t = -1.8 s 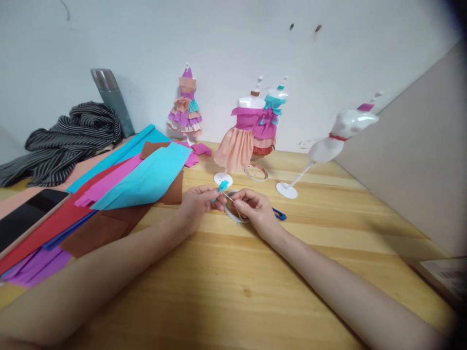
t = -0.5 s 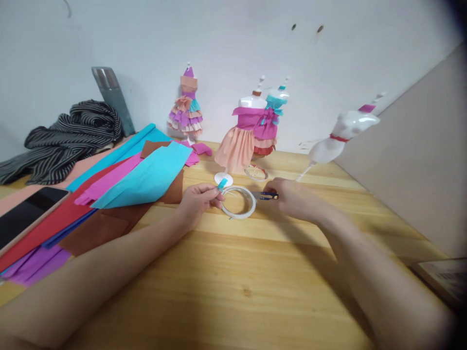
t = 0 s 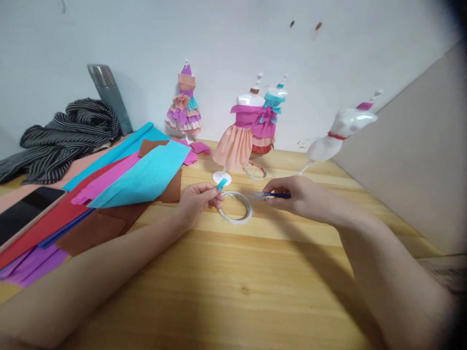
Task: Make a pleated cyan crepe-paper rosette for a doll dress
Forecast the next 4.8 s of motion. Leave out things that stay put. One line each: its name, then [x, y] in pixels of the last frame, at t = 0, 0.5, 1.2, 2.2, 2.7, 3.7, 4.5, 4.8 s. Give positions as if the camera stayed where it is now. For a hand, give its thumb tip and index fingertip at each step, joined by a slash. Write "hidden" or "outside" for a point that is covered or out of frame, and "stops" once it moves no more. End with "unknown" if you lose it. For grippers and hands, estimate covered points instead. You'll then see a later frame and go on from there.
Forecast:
cyan pleated crepe-paper rosette: [221, 186] [231, 196] [230, 197] [230, 198] [230, 196] hidden [235, 231] [228, 213]
blue-handled thread snips: [272, 194] [255, 200] [253, 202] [245, 201] [244, 200] [244, 192] [254, 191] [257, 205]
left hand: [222, 190]/[221, 197] [229, 200]/[227, 207] stops
right hand: [269, 199]/[267, 202] [248, 204]/[251, 213] [243, 205]/[249, 215] [242, 206]/[246, 214] [242, 206]/[248, 213] [247, 196]/[250, 200] [251, 193]/[255, 197] [252, 195]/[256, 199]

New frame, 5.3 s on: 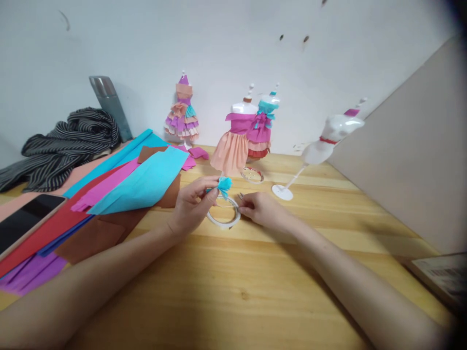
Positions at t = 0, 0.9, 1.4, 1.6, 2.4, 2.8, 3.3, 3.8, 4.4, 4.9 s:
cyan pleated crepe-paper rosette: [223, 187] [237, 203] [239, 205] [242, 203] [227, 197] [227, 199] [226, 204] [224, 206] [223, 209] [223, 211]
blue-handled thread snips: [242, 199] hidden hidden hidden hidden hidden hidden [255, 205] stops
white tape roll: [223, 212] hidden hidden hidden [206, 214] stops
left hand: [219, 190]/[223, 191] [227, 203]/[231, 201] [230, 208]/[230, 202] [230, 213]/[233, 197] [228, 199]/[226, 200] [230, 205]/[227, 199] [229, 208]/[229, 198] [227, 211]/[229, 200] [224, 211]/[228, 191] [226, 213]/[229, 192]
right hand: [238, 212]/[242, 216] [233, 203]/[237, 201] [228, 211]/[237, 205] [230, 209]/[241, 203] [233, 203]/[235, 195] [229, 205]/[235, 203] [235, 199]/[237, 197] [232, 209]/[229, 201] [237, 203]/[237, 207] [235, 209]/[232, 209]

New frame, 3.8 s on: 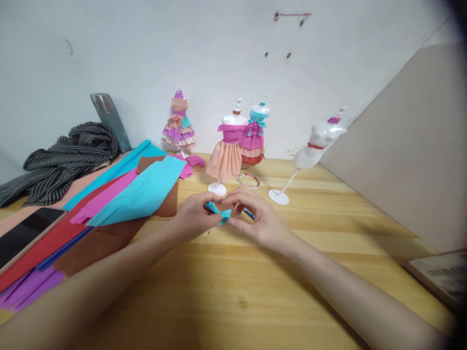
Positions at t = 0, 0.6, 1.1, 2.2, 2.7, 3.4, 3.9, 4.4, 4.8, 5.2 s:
cyan pleated crepe-paper rosette: [220, 213] [220, 216] [220, 218] [226, 204] [230, 190] [246, 176] [246, 178] [249, 184] [248, 180] [245, 182]
left hand: [223, 218]/[226, 207] [221, 218]/[225, 198] [222, 219]/[225, 199] [230, 201]/[229, 211] [249, 193]/[241, 193] [258, 184]/[249, 178] [258, 182]/[249, 180] [257, 193]/[253, 193] [255, 188]/[251, 183] [251, 192]/[251, 185]
right hand: [228, 216]/[225, 208] [232, 210]/[232, 214] [230, 215]/[228, 216] [233, 202]/[232, 205] [239, 191]/[238, 192] [256, 182]/[253, 181] [255, 186]/[253, 185] [252, 185]/[256, 186] [253, 184]/[259, 187] [251, 182]/[256, 183]

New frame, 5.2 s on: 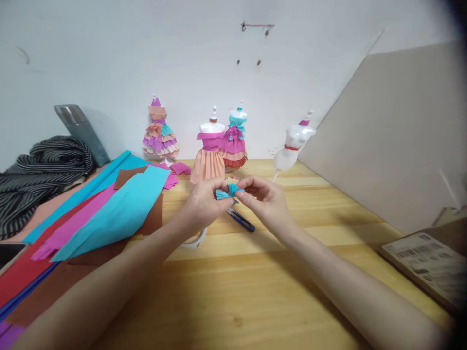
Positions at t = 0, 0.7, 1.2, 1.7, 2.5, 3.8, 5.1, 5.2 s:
left hand: [235, 201]/[235, 193] [239, 191]/[230, 194] [241, 192]/[230, 193] [241, 199]/[234, 196] [234, 196]/[232, 172] [230, 191]/[228, 168] [237, 204]/[231, 197] [236, 203]/[231, 196]

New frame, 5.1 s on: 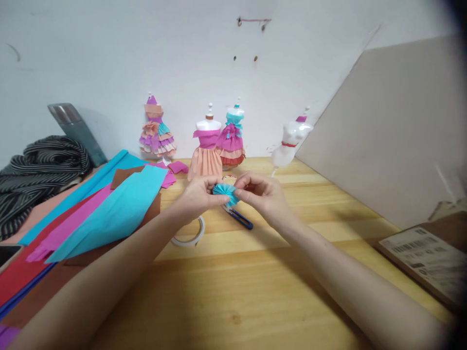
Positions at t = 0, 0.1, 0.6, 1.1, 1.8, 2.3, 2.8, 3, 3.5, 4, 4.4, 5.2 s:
cyan pleated crepe-paper rosette: [225, 193] [226, 194] [228, 202] [227, 201] [227, 204] [227, 204] [230, 187] [231, 187] [232, 182] [229, 190] [228, 190] [225, 199]
left hand: [234, 201]/[228, 194] [234, 201]/[228, 194] [232, 211]/[231, 202] [231, 209]/[236, 200] [232, 215]/[241, 195] [231, 213]/[241, 192] [239, 205]/[239, 188] [234, 197]/[232, 189] [238, 193]/[233, 196] [232, 187]/[227, 194] [238, 195]/[231, 193] [230, 202]/[225, 208]
right hand: [235, 190]/[239, 193] [236, 191]/[237, 190] [233, 195]/[234, 195] [239, 204]/[230, 193] [232, 199]/[232, 193] [228, 201]/[237, 207] [234, 185]/[240, 188] [235, 184]/[239, 187] [239, 181]/[241, 185] [237, 184]/[234, 184] [232, 187]/[237, 190] [225, 196]/[232, 198]

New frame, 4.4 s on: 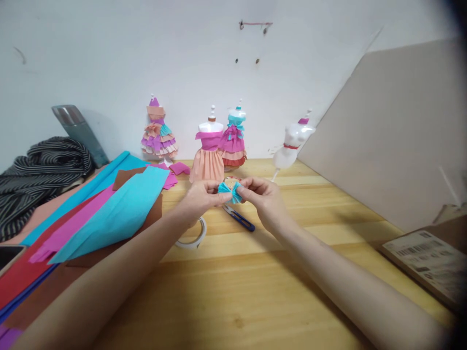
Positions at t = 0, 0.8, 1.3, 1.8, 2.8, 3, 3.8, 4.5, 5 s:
cyan pleated crepe-paper rosette: [231, 192] [227, 201] [229, 197] [228, 196] [228, 196] [229, 199] [226, 193] stops
left hand: [240, 197]/[233, 194] [233, 204]/[227, 210] [236, 200]/[231, 198] [239, 196]/[234, 191] [236, 204]/[233, 199] [236, 206]/[233, 195] [235, 197]/[232, 189] [233, 189]/[230, 187] [234, 193]/[230, 189]
right hand: [234, 189]/[240, 192] [228, 198]/[234, 200] [235, 191]/[240, 194] [236, 190]/[241, 195] [229, 198]/[231, 191] [229, 199]/[233, 198] [233, 189]/[239, 198] [234, 193]/[237, 196] [235, 189]/[241, 197]

